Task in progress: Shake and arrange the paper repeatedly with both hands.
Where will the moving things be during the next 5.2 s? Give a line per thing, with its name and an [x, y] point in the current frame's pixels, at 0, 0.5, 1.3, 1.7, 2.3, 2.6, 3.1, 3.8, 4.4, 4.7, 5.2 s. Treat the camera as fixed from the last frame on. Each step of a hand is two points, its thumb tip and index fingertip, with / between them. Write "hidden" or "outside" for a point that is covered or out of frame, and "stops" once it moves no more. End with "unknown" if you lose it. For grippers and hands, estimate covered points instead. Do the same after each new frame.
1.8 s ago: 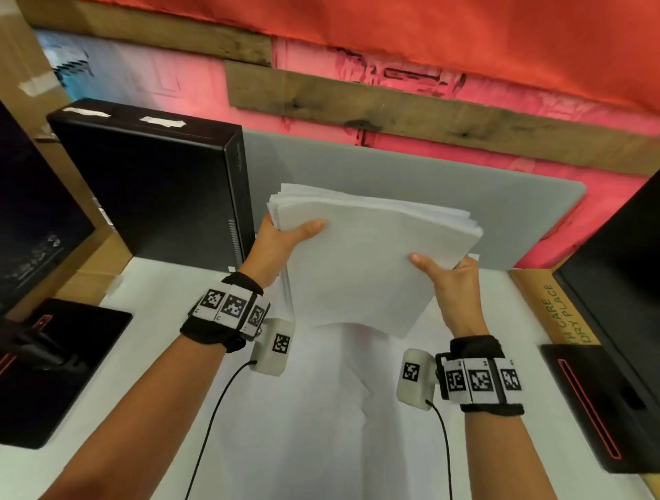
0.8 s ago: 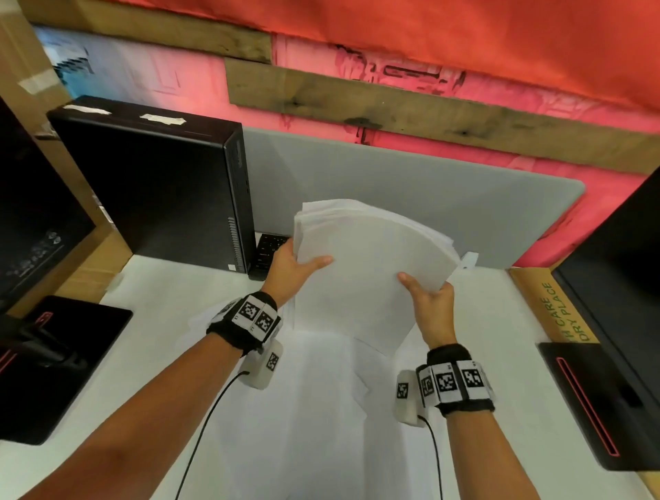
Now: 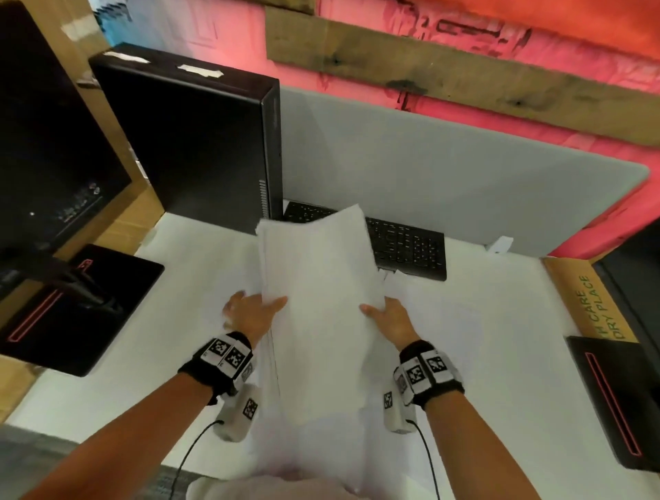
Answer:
stack of white paper: [321, 314] [285, 350] [393, 246] [401, 274] [399, 289] [373, 371] [359, 363] [357, 354] stops
left hand: [289, 292]/[269, 294] [251, 326]/[235, 320] [334, 259]/[330, 241] [353, 265]/[353, 233] [364, 262]/[363, 243] [304, 323]/[281, 297] [290, 319]/[248, 287] [283, 308]/[279, 307] [289, 307]/[278, 309] [289, 309]/[278, 309] [308, 295]/[307, 303]
right hand: [360, 302]/[366, 300] [317, 336]/[336, 304] [421, 301]/[423, 288] [439, 301]/[453, 279] [438, 295]/[441, 292] [423, 361]/[437, 365] [420, 358]/[438, 357] [406, 335]/[418, 326] [402, 326]/[409, 326] [422, 333]/[456, 328] [415, 324]/[423, 334]

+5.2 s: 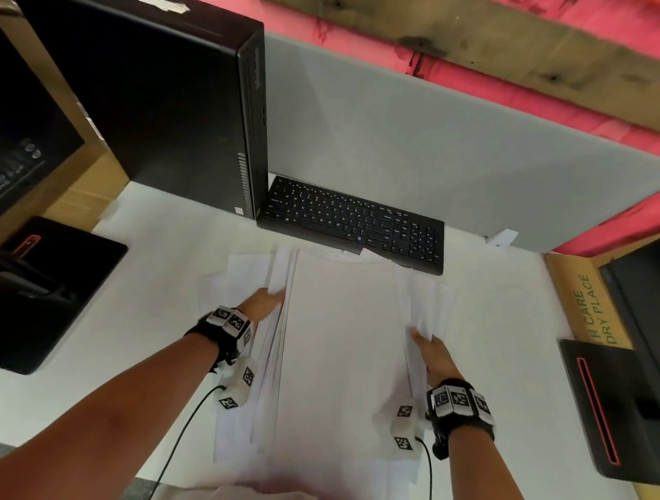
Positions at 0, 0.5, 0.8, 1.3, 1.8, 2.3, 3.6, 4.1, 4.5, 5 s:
stack of white paper: [340, 356] [356, 339] [352, 340] [359, 343] [337, 360] [340, 338] [334, 339] [370, 246] [383, 235] [399, 221]
left hand: [290, 288]/[290, 296] [322, 293]/[295, 273] [320, 302]/[303, 277] [249, 271]/[203, 256] [277, 288]/[264, 293] [291, 305]/[283, 290] [293, 312]/[279, 295] [291, 268]/[285, 236] unknown
right hand: [406, 324]/[412, 331] [394, 343]/[397, 334] [394, 330]/[404, 326] [406, 344]/[409, 337] [381, 343]/[393, 336] [385, 345]/[389, 328] [376, 335]/[407, 329] [421, 324]/[421, 292] unknown

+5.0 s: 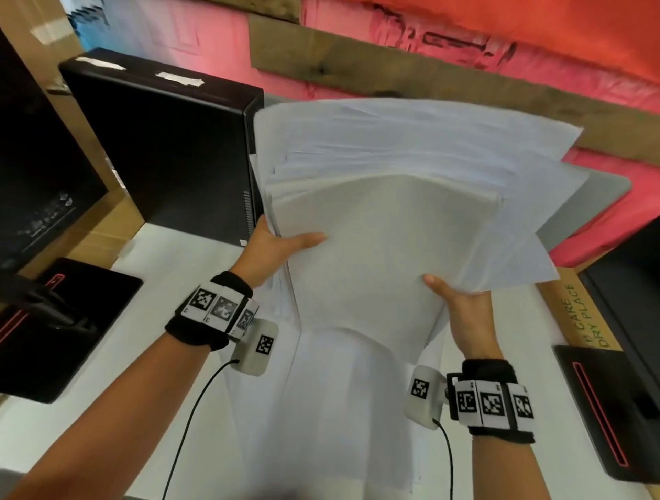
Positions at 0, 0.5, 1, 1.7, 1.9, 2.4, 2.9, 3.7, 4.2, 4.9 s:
stack of white paper: [384, 235] [379, 255] [382, 272] [381, 253] [377, 275] stops
left hand: [319, 240]/[312, 206] [332, 257]/[326, 223] [336, 263]/[323, 225] [339, 240]/[331, 201] [333, 253]/[328, 210] [343, 261]/[335, 226] [336, 281]/[326, 246] [327, 259]/[327, 225] [351, 179]/[347, 170] [310, 181]/[314, 195]
right hand: [423, 279]/[439, 254] [419, 273]/[434, 242] [425, 284]/[438, 257] [419, 266]/[437, 244] [432, 272]/[444, 252] [413, 281]/[426, 263] [406, 300]/[419, 279] [422, 278]/[434, 260] [423, 264]/[443, 248] [418, 277]/[427, 261]

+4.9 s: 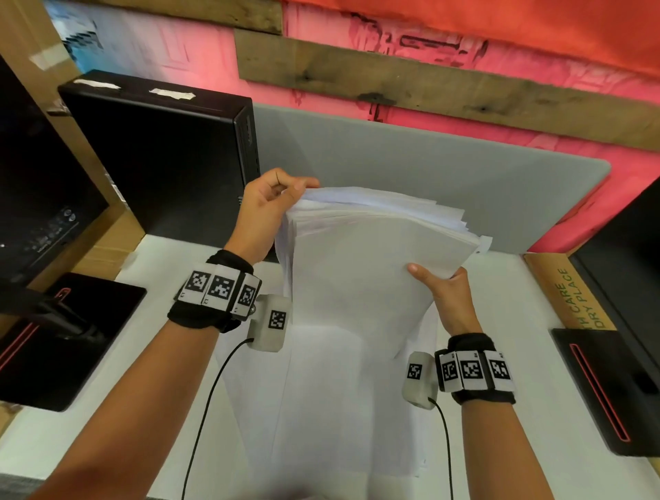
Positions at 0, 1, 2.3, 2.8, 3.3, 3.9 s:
left hand: [299, 180]/[304, 194] [334, 244]/[324, 208] [324, 239]/[318, 210] [316, 183]/[326, 192] [324, 187]/[323, 183] [325, 185]/[327, 183]
right hand: [409, 266]/[416, 251] [404, 258]/[416, 230] [412, 270]/[420, 247] [457, 199]/[452, 233] [454, 216]/[441, 214] [467, 222]/[455, 216]

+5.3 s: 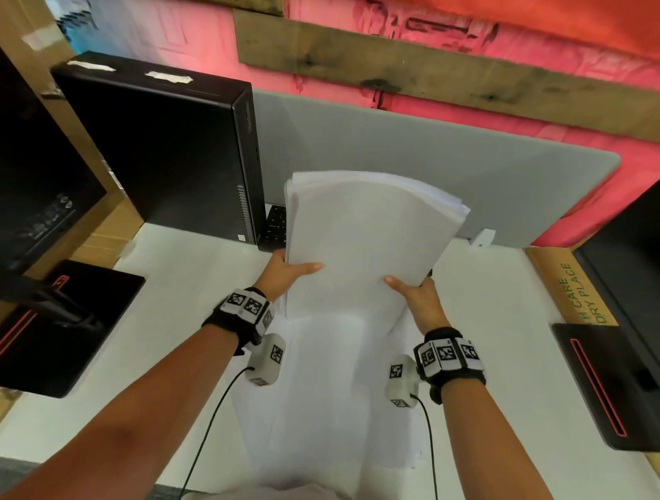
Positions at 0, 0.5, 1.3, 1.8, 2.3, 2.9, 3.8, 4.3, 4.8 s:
stack of white paper: [361, 247] [357, 247] [343, 326] [358, 349] [349, 325] [292, 338] [341, 328] [351, 324] [354, 327]
left hand: [323, 267]/[314, 248] [316, 263]/[315, 249] [315, 328]/[295, 312] [324, 346]/[306, 330] [311, 332]/[304, 308] [256, 347]/[229, 347] [297, 339]/[295, 322] [232, 331]/[198, 325] [255, 313]/[253, 306]
right hand: [383, 280]/[393, 266] [397, 270]/[403, 257] [379, 355]/[390, 341] [390, 374]/[411, 371] [385, 353]/[404, 343] [342, 338]/[372, 306] [372, 353]/[372, 338] [383, 346]/[390, 338] [393, 350]/[392, 340]

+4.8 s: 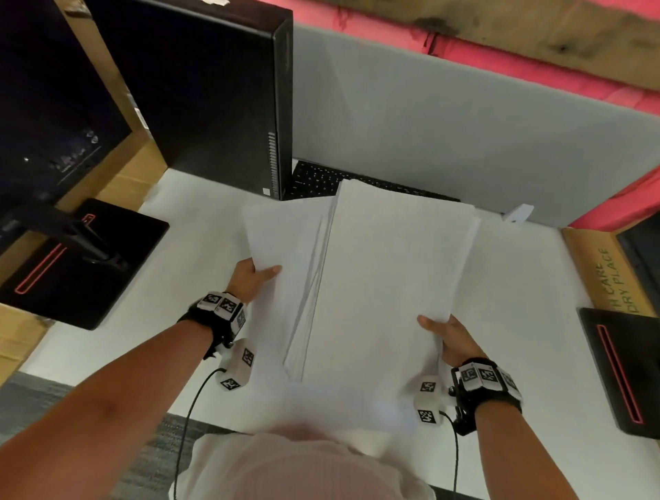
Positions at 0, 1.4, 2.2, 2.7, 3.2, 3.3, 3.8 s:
stack of white paper: [376, 291] [341, 307] [371, 250] [396, 200] [398, 197] [397, 200] [393, 224]
left hand: [278, 268]/[276, 261] [298, 290]/[273, 285] [318, 253]/[313, 235] [322, 225]/[314, 193] [341, 208]/[325, 179] [337, 208]/[321, 179] [328, 201]/[326, 188]
right hand: [414, 317]/[414, 308] [392, 309]/[413, 298] [409, 285]/[410, 275] [428, 246]/[443, 223] [420, 238]/[438, 212] [418, 244]/[434, 216] [480, 215]/[456, 216]

